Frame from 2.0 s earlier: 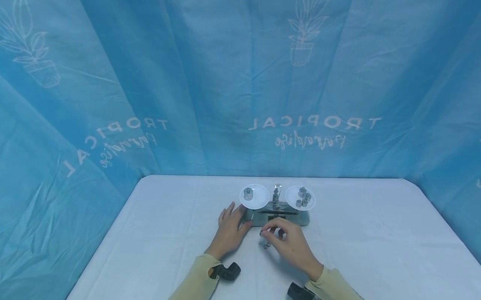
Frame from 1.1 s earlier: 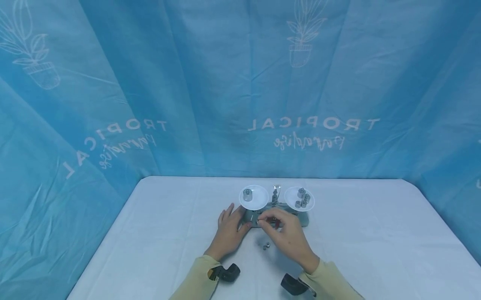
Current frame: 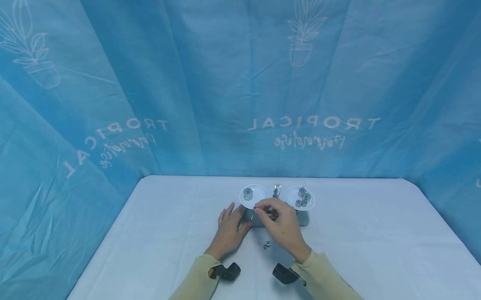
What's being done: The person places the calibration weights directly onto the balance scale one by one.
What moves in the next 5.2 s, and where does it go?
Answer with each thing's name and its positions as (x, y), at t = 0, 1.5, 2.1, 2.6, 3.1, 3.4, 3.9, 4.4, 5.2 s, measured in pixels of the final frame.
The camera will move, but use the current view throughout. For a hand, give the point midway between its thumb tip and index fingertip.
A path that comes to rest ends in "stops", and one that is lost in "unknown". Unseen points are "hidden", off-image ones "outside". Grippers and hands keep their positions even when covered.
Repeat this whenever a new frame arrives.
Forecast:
medium steel calibration weight: (256, 210) (250, 202) stops
right hand: (256, 209) (250, 201) (250, 198) (256, 202) (259, 208) (261, 213) (260, 227) (262, 231) (266, 234)

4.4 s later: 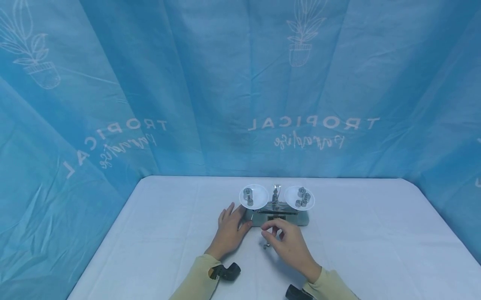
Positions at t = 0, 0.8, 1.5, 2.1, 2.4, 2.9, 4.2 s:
right hand: (262, 230) (266, 234) (267, 238) (267, 241) (268, 243) (268, 243) (268, 239)

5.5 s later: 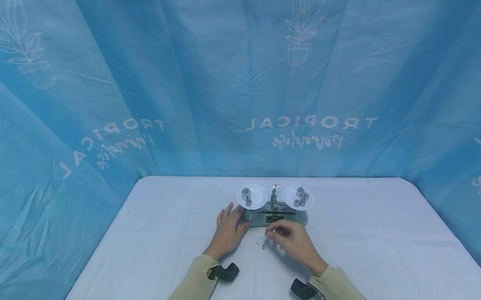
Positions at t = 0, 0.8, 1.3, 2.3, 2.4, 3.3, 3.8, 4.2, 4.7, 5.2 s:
small steel calibration weight: (266, 235) (265, 228) (265, 222) (260, 208) (260, 208) (256, 203) stops
right hand: (267, 232) (267, 227) (266, 220) (260, 208) (260, 207) (256, 202) (255, 201) (256, 200) (258, 205) (262, 214)

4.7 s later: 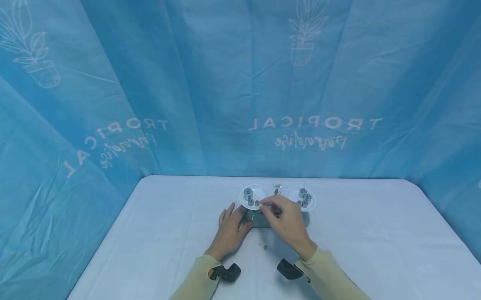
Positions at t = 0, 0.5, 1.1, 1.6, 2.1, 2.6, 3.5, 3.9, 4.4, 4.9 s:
right hand: (261, 206) (264, 214) (267, 224) (268, 228) (268, 233) (266, 238) (264, 245) stops

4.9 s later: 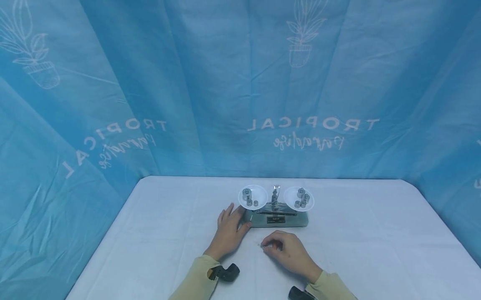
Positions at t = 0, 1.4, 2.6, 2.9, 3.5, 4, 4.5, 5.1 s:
tiny steel calibration weight: (262, 247) (263, 244) (264, 240) (264, 239) (265, 231) (265, 224) (265, 216) (264, 207)
right hand: (263, 247) (263, 243) (264, 238) (264, 236) (266, 229) (266, 223) (266, 216) (265, 207)

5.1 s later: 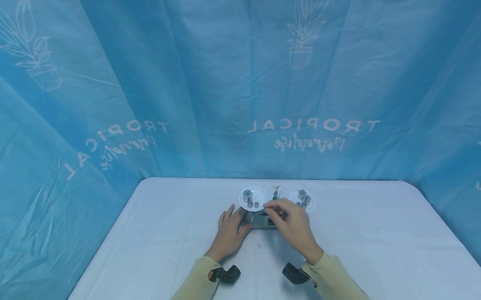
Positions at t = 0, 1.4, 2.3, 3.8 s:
right hand: (265, 208) (261, 200) (261, 199) (269, 201)

